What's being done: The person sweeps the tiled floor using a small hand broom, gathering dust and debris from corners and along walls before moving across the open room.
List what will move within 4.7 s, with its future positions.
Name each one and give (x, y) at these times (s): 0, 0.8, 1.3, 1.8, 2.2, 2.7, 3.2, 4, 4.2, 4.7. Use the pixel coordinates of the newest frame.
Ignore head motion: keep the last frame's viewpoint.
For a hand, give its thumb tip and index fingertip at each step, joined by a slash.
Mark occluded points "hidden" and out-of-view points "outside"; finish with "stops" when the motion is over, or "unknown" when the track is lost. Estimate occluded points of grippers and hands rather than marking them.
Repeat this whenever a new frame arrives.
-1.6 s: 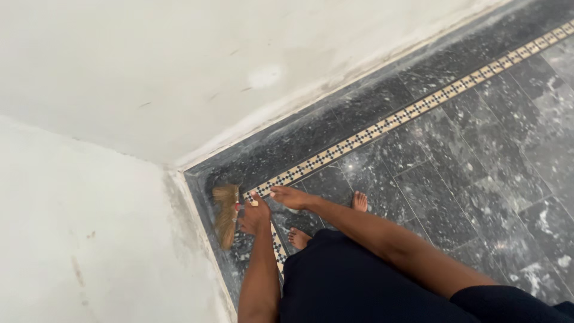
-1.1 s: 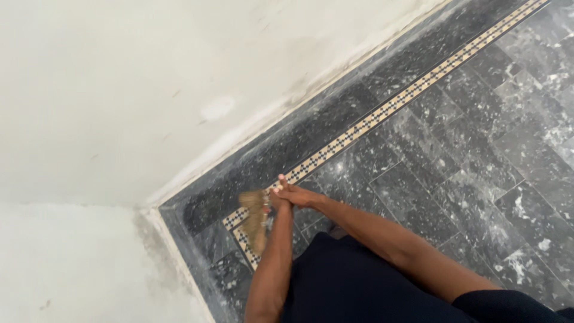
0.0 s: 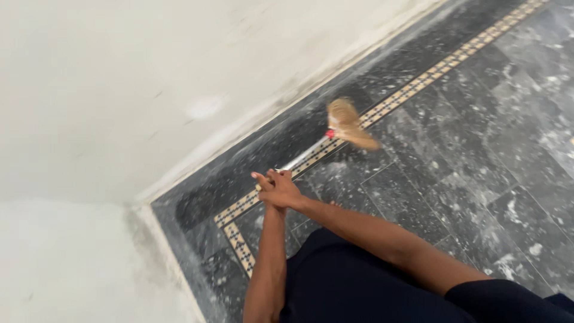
straw broom with metal handle: (341, 129) (213, 264) (262, 221) (364, 167) (365, 151) (233, 212) (211, 282) (343, 190) (384, 159) (341, 168)
left hand: (259, 174)/(279, 176) (225, 231)/(220, 242) (269, 210)/(278, 219) (307, 189)/(323, 195) (290, 196)/(309, 198) (233, 237)/(239, 235) (244, 268)/(237, 274) (310, 202)/(319, 205) (316, 199)/(334, 199) (283, 210)/(292, 201)
right hand: (261, 197)/(262, 177) (229, 255)/(230, 248) (267, 230)/(269, 214) (311, 204)/(318, 187) (296, 210)/(303, 190) (234, 263)/(230, 243) (247, 289)/(245, 279) (309, 219)/(314, 206) (320, 216)/(327, 201) (290, 226)/(290, 205)

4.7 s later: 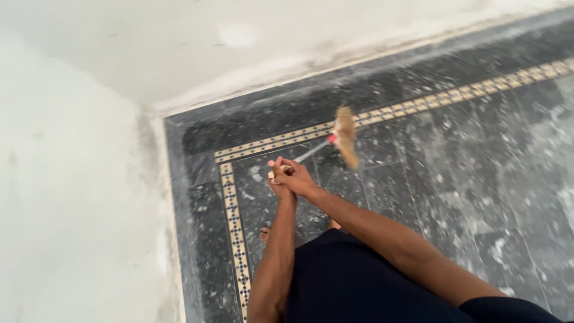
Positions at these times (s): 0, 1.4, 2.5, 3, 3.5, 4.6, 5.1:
straw broom with metal handle: (342, 137) (246, 211) (366, 164) (213, 186) (216, 252) (379, 186) (354, 164)
left hand: (272, 163)/(283, 158) (270, 192)/(272, 198) (278, 178)/(292, 179) (225, 199)/(216, 199) (238, 227)/(239, 238) (332, 189)/(335, 203) (306, 186)/(309, 197)
right hand: (274, 179)/(280, 160) (258, 209)/(261, 205) (272, 194)/(286, 188) (215, 214)/(218, 213) (229, 241)/(231, 242) (318, 201)/(326, 197) (295, 198)/(308, 186)

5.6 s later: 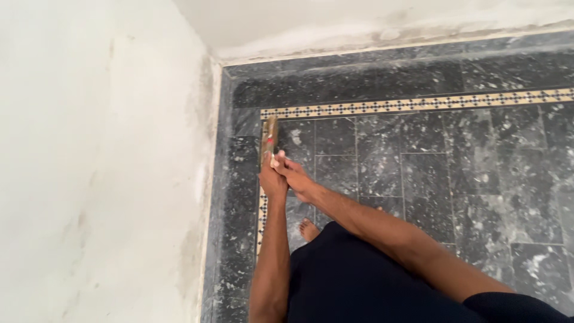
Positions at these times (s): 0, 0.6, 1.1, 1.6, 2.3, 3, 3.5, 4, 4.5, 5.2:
straw broom with metal handle: (270, 138) (280, 191) (346, 169) (468, 176) (356, 169) (274, 209) (323, 199) (398, 198) (561, 201) (346, 223)
left hand: (281, 153)/(271, 152) (308, 177)/(305, 185) (362, 173)/(358, 179) (372, 163)/(383, 173) (324, 157)/(318, 164) (309, 191)/(303, 191) (356, 184)/(349, 193) (426, 185)/(420, 191) (439, 186)/(437, 199) (374, 226)/(365, 220)
right hand: (275, 163)/(270, 162) (300, 182)/(298, 184) (351, 178)/(347, 180) (387, 170)/(380, 173) (329, 158)/(312, 166) (303, 187)/(296, 196) (347, 187)/(345, 192) (426, 186)/(420, 193) (435, 196)/(445, 192) (364, 227)/(362, 227)

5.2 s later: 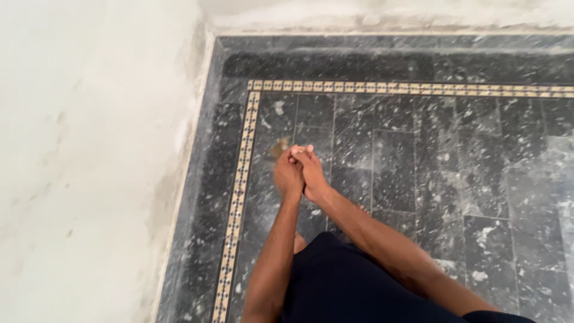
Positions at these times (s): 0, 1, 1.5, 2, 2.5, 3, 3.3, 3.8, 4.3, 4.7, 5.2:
straw broom with metal handle: (280, 148) (315, 222) (472, 255) (461, 253) (280, 245) (270, 261) (293, 275) (362, 281) (495, 319) outside outside
left hand: (303, 150)/(299, 149) (343, 208)/(340, 210) (398, 236)/(403, 238) (382, 236)/(382, 236) (328, 232)/(318, 223) (313, 249)/(310, 255) (336, 267)/(331, 264) (384, 278)/(386, 279) (397, 288)/(395, 280) (362, 305)/(358, 297) (305, 304)/(290, 287)
right hand: (296, 152)/(295, 155) (335, 209)/(337, 208) (392, 244)/(395, 241) (375, 246)/(377, 246) (316, 235)/(317, 236) (305, 253)/(305, 245) (329, 266)/(328, 260) (383, 288)/(381, 283) (388, 297)/(390, 297) (342, 318)/(344, 313) (291, 312)/(292, 299)

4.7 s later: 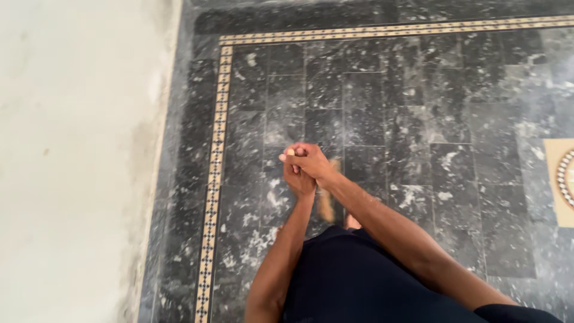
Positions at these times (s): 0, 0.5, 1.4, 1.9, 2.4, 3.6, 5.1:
straw broom with metal handle: (326, 199) (216, 195) (326, 219) (414, 220) (302, 274) (324, 261) (291, 295)
left hand: (302, 154)/(302, 154) (262, 174)/(249, 165) (359, 207)/(358, 199) (367, 210)/(359, 203) (287, 222)/(279, 221) (379, 269)/(372, 250) outside
right hand: (284, 159)/(287, 158) (247, 176)/(250, 170) (357, 210)/(359, 201) (349, 217)/(346, 206) (262, 241)/(265, 231) (364, 251)/(367, 244) (318, 239)/(318, 233)

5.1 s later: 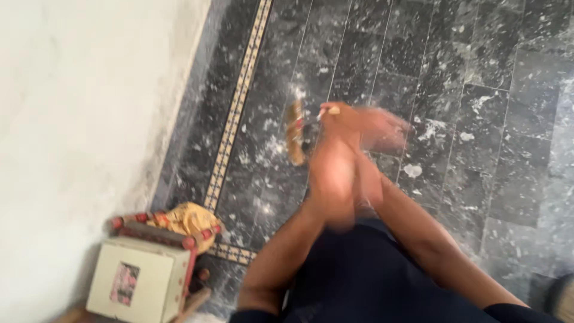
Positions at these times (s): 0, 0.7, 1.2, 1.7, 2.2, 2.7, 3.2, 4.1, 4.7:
straw broom with metal handle: (297, 129) (296, 177) (366, 170) (418, 152) (296, 155) (244, 193) (310, 174) (405, 151) (298, 207)
left hand: (383, 153)/(358, 108) (346, 175)/(334, 160) (400, 190)/(387, 166) (359, 176)/(355, 164) (302, 156)/(295, 149) (292, 185)/(284, 181) (348, 169)/(338, 161) (360, 164)/(363, 158) (335, 189)/(316, 190)
right hand: (326, 110)/(327, 104) (337, 165)/(342, 163) (386, 171)/(390, 171) (344, 167)/(343, 166) (293, 152)/(289, 149) (284, 185)/(283, 181) (337, 164)/(336, 162) (355, 157)/(357, 156) (329, 189)/(329, 185)

